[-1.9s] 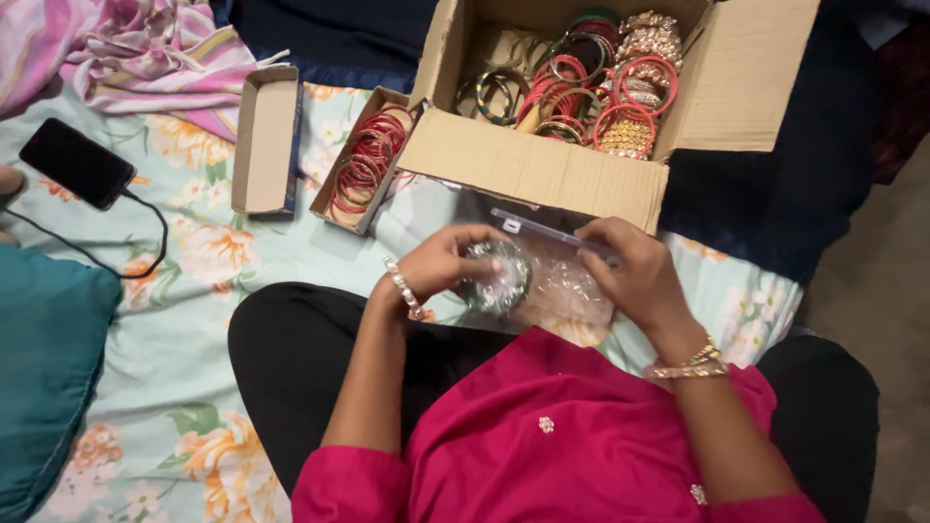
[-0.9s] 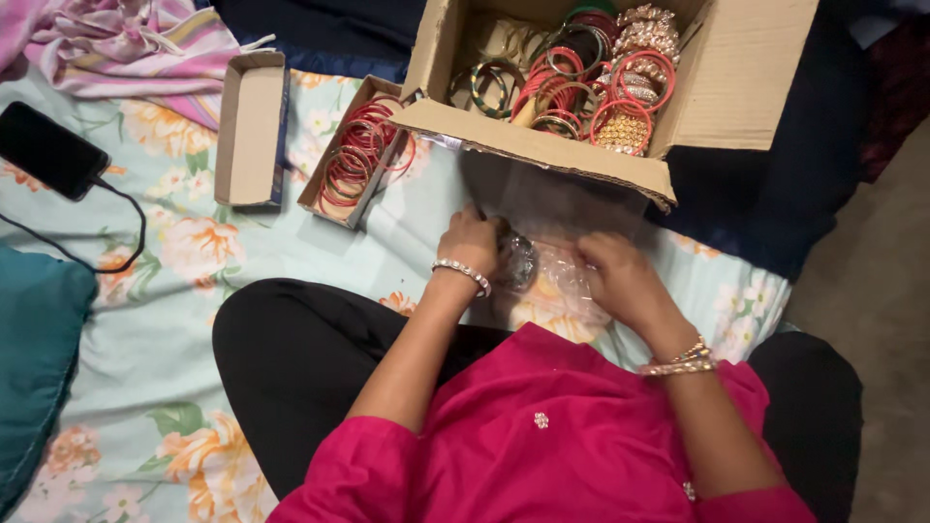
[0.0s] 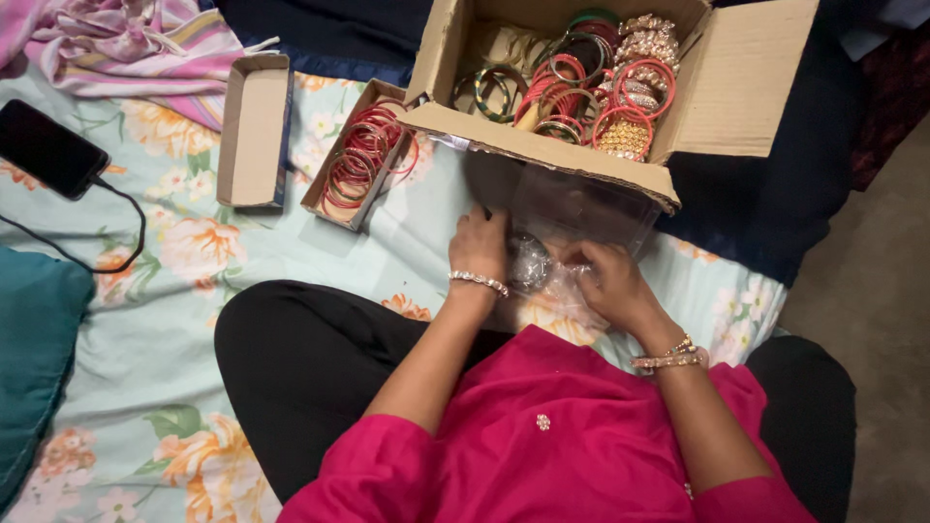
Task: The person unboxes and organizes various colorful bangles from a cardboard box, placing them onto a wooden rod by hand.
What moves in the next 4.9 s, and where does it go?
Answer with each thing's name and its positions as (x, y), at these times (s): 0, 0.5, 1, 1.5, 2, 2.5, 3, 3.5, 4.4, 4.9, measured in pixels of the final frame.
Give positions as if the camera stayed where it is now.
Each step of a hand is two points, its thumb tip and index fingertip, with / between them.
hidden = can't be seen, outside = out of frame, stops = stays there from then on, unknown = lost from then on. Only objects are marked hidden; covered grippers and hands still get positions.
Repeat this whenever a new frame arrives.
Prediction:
clear plastic bag: (564, 279) (552, 271) (556, 254) (556, 268) (547, 241) (561, 222) (550, 219) (549, 210) (513, 59) (513, 56)
left hand: (494, 233)/(499, 218) (507, 243)/(502, 218) (508, 241)/(505, 216) (553, 247)/(550, 209) (535, 209)/(530, 196) (534, 226)/(531, 181) (534, 240)/(524, 169) (508, 169)/(511, 163) (480, 107)/(494, 104) (477, 107)/(494, 101)
right hand: (580, 273)/(574, 261) (546, 285)/(548, 242) (556, 264)/(554, 232) (591, 232)/(596, 212) (585, 239)/(604, 221) (613, 224)/(608, 205) (614, 222)/(612, 214) (678, 175)/(651, 198) (673, 88)/(654, 74) (683, 14)/(679, 10)

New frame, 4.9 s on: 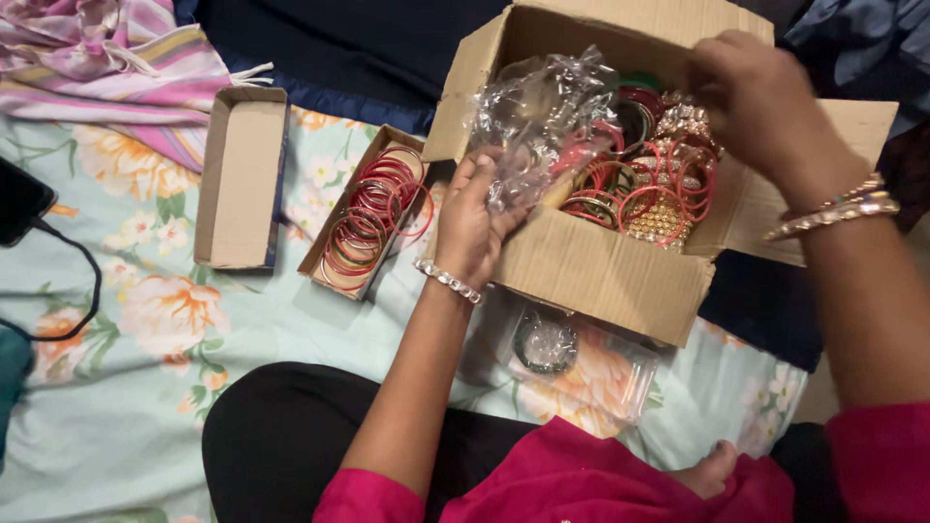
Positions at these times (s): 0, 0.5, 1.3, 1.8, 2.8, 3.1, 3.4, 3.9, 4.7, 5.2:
clear plastic bag: (545, 123) (541, 125) (539, 132) (539, 136) (523, 131) (501, 133) (513, 145) (499, 162) (504, 152) (529, 130)
green and gold bangles: hidden hidden (646, 145) (665, 130) (681, 139) (695, 144) (711, 167) (709, 197) (796, 206) (750, 225)
left hand: (485, 159)/(501, 154) (486, 164)/(502, 155) (485, 168)/(502, 161) (488, 172)/(503, 166) (477, 170)/(493, 160) (473, 173)/(484, 162) (474, 170)/(482, 162) (460, 171)/(477, 171) (463, 167)/(478, 166) (474, 152)/(488, 149)
right hand: (700, 93)/(698, 89) (606, 165)/(619, 130) (642, 148)/(635, 125) (665, 105)/(665, 113) (693, 125)/(692, 122) (721, 138)/(709, 119) (719, 154)/(699, 131) (672, 154)/(666, 161) (789, 138)/(765, 148) (754, 196)/(739, 181)

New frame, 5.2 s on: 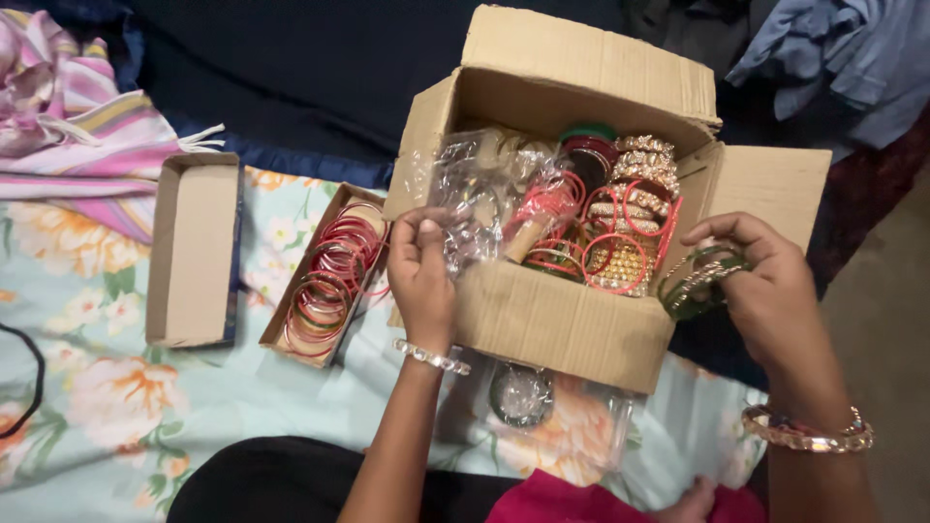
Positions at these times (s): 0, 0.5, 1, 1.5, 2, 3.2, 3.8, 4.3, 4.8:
clear plastic bag: (484, 196) (496, 182) (419, 172) (188, 204) (205, 205) (224, 197) (251, 188) (287, 192) (322, 200)
green and gold bangles: (703, 282) (637, 345) (553, 326) (329, 267) (341, 241) (332, 251) (377, 284) (429, 152) (254, 207)
left hand: (430, 221)/(444, 216) (448, 197)/(463, 195) (351, 194)/(364, 184) (138, 275)/(152, 258) (143, 268)/(164, 251) (165, 258)/(180, 241) (205, 235)/(212, 219) (228, 222)/(234, 204) (263, 226)/(272, 199)
right hand: (705, 254)/(689, 240) (637, 325)/(627, 309) (557, 312)/(543, 287) (337, 259)/(308, 239) (345, 232)/(332, 216) (333, 252)/(324, 227) (379, 289)/(346, 213) (441, 142)/(412, 81) (315, 223)/(241, 198)

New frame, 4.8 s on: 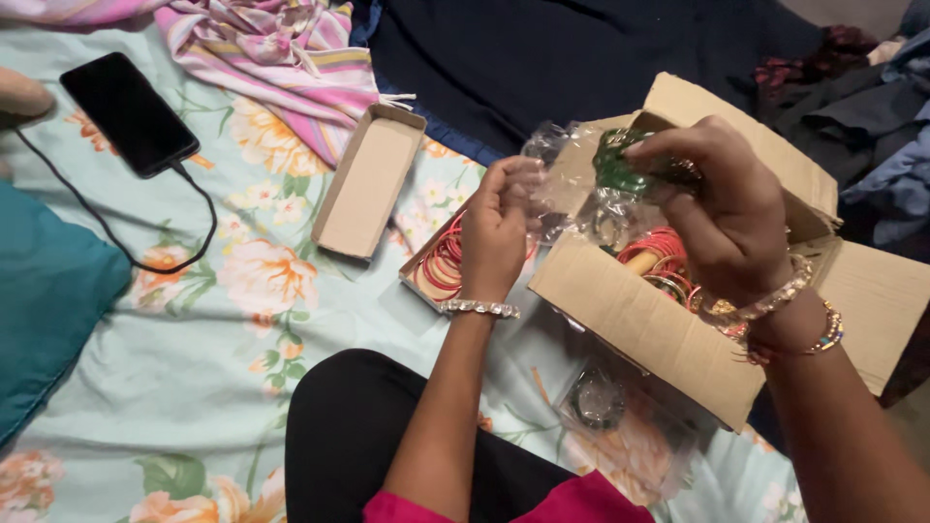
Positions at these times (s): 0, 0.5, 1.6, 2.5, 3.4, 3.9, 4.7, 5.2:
clear plastic hinged case: (629, 426) (629, 426) (629, 426) (629, 426) (629, 426) (629, 426) (629, 426) (641, 396)
clear plastic bag: (581, 182) (579, 184) (591, 204) (594, 223) (628, 257) (666, 304) (671, 414) (651, 416)
green and gold bangles: (634, 163) (605, 194) (581, 207) (589, 220) (627, 253) (666, 300) (671, 414) (651, 416)
left hand: (521, 183)/(536, 165) (497, 169)/(511, 155) (569, 197)/(553, 174) (569, 211)/(567, 202) (597, 249)/(610, 214) (652, 315)/(660, 257) (646, 405)/(646, 361) (584, 344)/(596, 321)
right hand: (670, 192)/(643, 152) (632, 189)/(625, 141) (621, 198)/(604, 169) (657, 249)/(696, 168) (637, 283)/(640, 272) (672, 306)/(690, 280) (649, 446)/(678, 393) (629, 439)/(658, 387)

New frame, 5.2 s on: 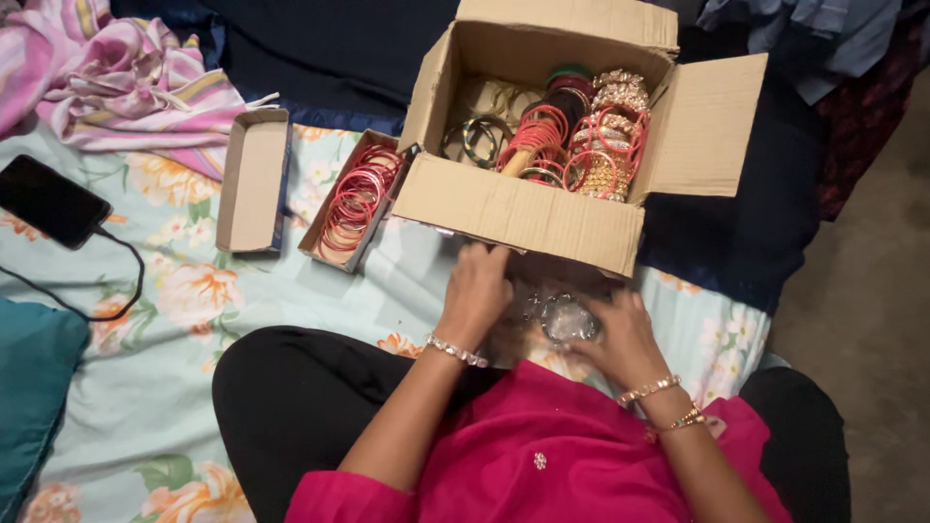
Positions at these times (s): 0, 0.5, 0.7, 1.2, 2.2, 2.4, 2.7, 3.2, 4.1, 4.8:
clear plastic hinged case: (545, 305) (544, 305) (553, 304) (556, 311) (541, 296) (539, 298) (539, 297) (508, 303) (402, 299) (402, 299)
large cardboard box: (546, 138) (546, 138) (546, 138) (546, 138) (546, 138) (546, 138) (546, 138) (546, 138) (535, 154) (536, 182)
left hand: (498, 279)/(501, 254) (496, 264)/(486, 255) (493, 269)/(501, 266) (498, 338)/(529, 279) (492, 306)/(508, 270) (492, 300)/(508, 269) (495, 300)/(511, 270) (473, 323)/(477, 270) (448, 255)/(433, 233) (481, 218)/(475, 206)
right hand: (567, 347)/(579, 291) (573, 344)/(583, 296) (605, 302)/(660, 256) (577, 348)/(580, 307) (566, 333)/(565, 301) (564, 336)/(564, 300) (564, 337)/(565, 299) (531, 344)/(536, 292) (503, 281)/(506, 220) (565, 255)/(545, 240)

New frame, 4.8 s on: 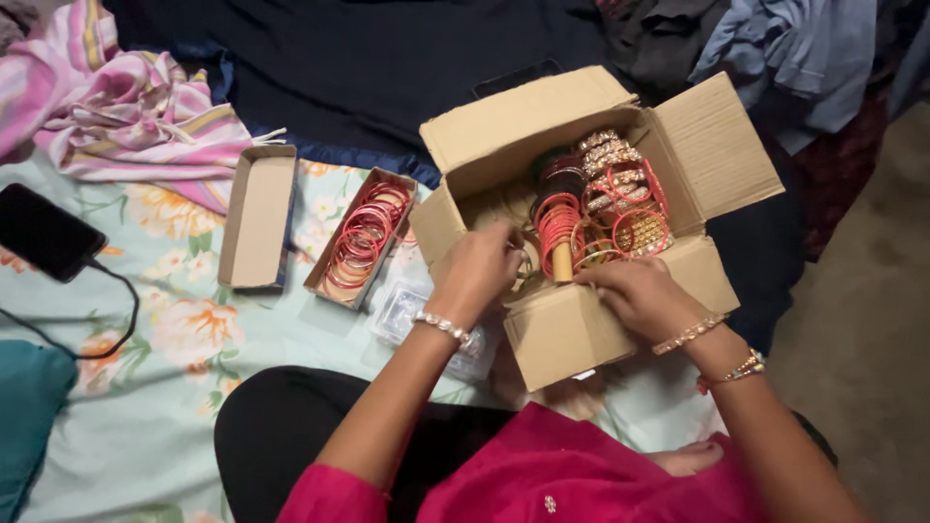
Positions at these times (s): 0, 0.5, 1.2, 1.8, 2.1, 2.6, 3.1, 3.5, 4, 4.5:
bunch of coral red bangles: (628, 185) (628, 185) (642, 192) (579, 228) (544, 222) (546, 230) (546, 230) (550, 229) (553, 231) (566, 220)
left hand: (519, 252)/(512, 241) (557, 256)/(552, 250) (598, 286)/(585, 291) (582, 236)/(575, 204) (547, 225)/(545, 215) (554, 235)/(535, 217) (562, 243)/(533, 223) (571, 247)/(538, 222) (579, 249)/(541, 223) (593, 243)/(558, 199)
right hand: (598, 293)/(578, 277) (637, 225)/(631, 210) (633, 210)/(660, 165) (589, 231)/(585, 187) (628, 235)/(623, 227) (627, 261)/(623, 249) (635, 249)/(629, 183) (638, 277)/(642, 261) (636, 261)/(632, 244) (619, 222)/(606, 217)

